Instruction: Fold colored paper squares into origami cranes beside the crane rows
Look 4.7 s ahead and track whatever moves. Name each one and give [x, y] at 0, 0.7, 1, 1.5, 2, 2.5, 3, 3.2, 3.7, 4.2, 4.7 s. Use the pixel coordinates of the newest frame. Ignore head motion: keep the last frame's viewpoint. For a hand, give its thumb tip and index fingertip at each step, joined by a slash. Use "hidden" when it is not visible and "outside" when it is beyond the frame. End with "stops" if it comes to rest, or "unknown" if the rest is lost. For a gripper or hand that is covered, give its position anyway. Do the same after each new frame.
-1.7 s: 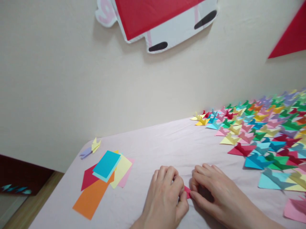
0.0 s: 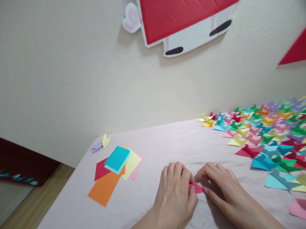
red folded origami paper: [195, 188] [196, 186] [195, 188] [194, 189] [194, 188] [198, 186] [206, 184] [206, 184] [207, 187] [209, 177] [212, 183]
left hand: [188, 188]/[193, 186] [189, 187]/[193, 187] [189, 188]/[193, 186] [193, 192]/[193, 187] [182, 193]/[191, 181] [189, 186]/[196, 185] [200, 184]/[204, 187] [201, 186]/[205, 188] [200, 184]/[202, 189] [208, 182]/[206, 179] [207, 178]/[208, 182]
right hand: [208, 187]/[199, 185] [197, 187]/[198, 185] [206, 188]/[197, 185] [201, 186]/[196, 186] [212, 189]/[199, 185] [212, 190]/[204, 189] [210, 182]/[211, 187] [211, 182]/[212, 188] [218, 183]/[222, 190] [216, 180]/[218, 187] [215, 180]/[215, 187]

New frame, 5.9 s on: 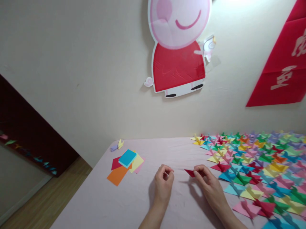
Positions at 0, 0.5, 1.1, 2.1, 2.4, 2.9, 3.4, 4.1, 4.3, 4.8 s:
red folded origami paper: [191, 173] [184, 174] [185, 177] [184, 179] [188, 180] [185, 177] [184, 184] [183, 185] [183, 184] [186, 184]
left hand: [172, 174]/[174, 175] [182, 178]/[183, 178] [183, 177]/[183, 175] [180, 182]/[185, 179] [183, 183]/[186, 182] [181, 178]/[182, 178] [178, 182]/[184, 181] [179, 187]/[186, 187] [181, 186]/[186, 186] [182, 180]/[184, 182]
right hand: [194, 171]/[194, 174] [190, 173]/[189, 176] [189, 174]/[189, 179] [190, 177]/[190, 182] [187, 179]/[187, 180] [189, 177]/[190, 179] [189, 181]/[189, 184] [189, 183]/[187, 189] [189, 183]/[187, 189] [192, 179]/[190, 184]

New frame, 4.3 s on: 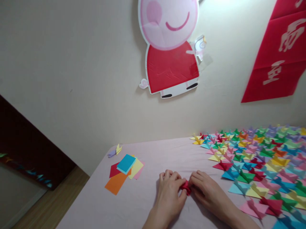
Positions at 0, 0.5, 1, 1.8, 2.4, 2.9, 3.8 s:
left hand: [184, 189]/[189, 190] [184, 183]/[187, 185] [185, 181]/[186, 185] [183, 176]/[186, 180] [185, 177]/[188, 179] [183, 173]/[187, 181] [183, 185]/[184, 178]
right hand: [192, 186]/[190, 192] [195, 181]/[193, 186] [192, 181]/[192, 185] [193, 182]/[189, 182] [190, 180]/[190, 184] [191, 181]/[191, 184] [190, 178]/[191, 183]

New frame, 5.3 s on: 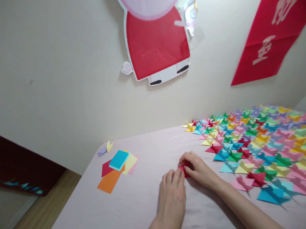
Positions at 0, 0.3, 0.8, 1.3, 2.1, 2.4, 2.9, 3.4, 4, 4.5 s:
left hand: [180, 185]/[184, 172] [180, 186]/[185, 173] [183, 187]/[186, 173] [185, 187]/[186, 175] [186, 187]/[186, 175] [201, 190]/[190, 168] [203, 211]/[186, 180] [202, 202]/[187, 175] [194, 198]/[183, 178] [184, 191]/[180, 171]
right hand: [187, 167]/[182, 167] [184, 160]/[188, 167] [184, 158]/[188, 166] [186, 157]/[189, 163] [189, 158]/[186, 155] [190, 157]/[186, 154] [189, 157]/[186, 154] [184, 162]/[187, 156] [192, 157]/[184, 155] [189, 168]/[184, 170]

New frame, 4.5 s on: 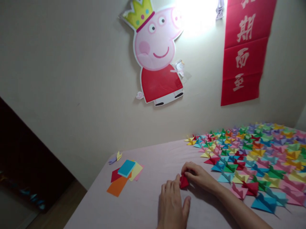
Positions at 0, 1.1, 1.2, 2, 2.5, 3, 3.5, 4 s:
red folded origami paper: [184, 182] [186, 186] stops
left hand: [183, 197]/[180, 178] [185, 192]/[188, 185] [183, 190]/[187, 186] [183, 182]/[186, 184] [184, 180]/[185, 182] [181, 176]/[184, 180] [184, 178]/[185, 180] [183, 175]/[185, 181]
right hand: [187, 174]/[183, 176] [196, 190]/[190, 187] [193, 188]/[190, 187] [194, 183]/[191, 185] [189, 182]/[190, 183] [187, 181]/[188, 182] [186, 179]/[188, 182] [188, 181]/[189, 182]

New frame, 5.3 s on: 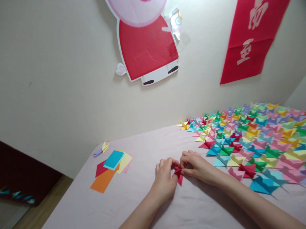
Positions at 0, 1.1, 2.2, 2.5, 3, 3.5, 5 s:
left hand: [176, 175]/[180, 169] [177, 180]/[181, 171] [176, 178]/[180, 170] [178, 178]/[180, 170] [177, 176]/[181, 170] [176, 170]/[181, 172] [180, 170]/[180, 171]

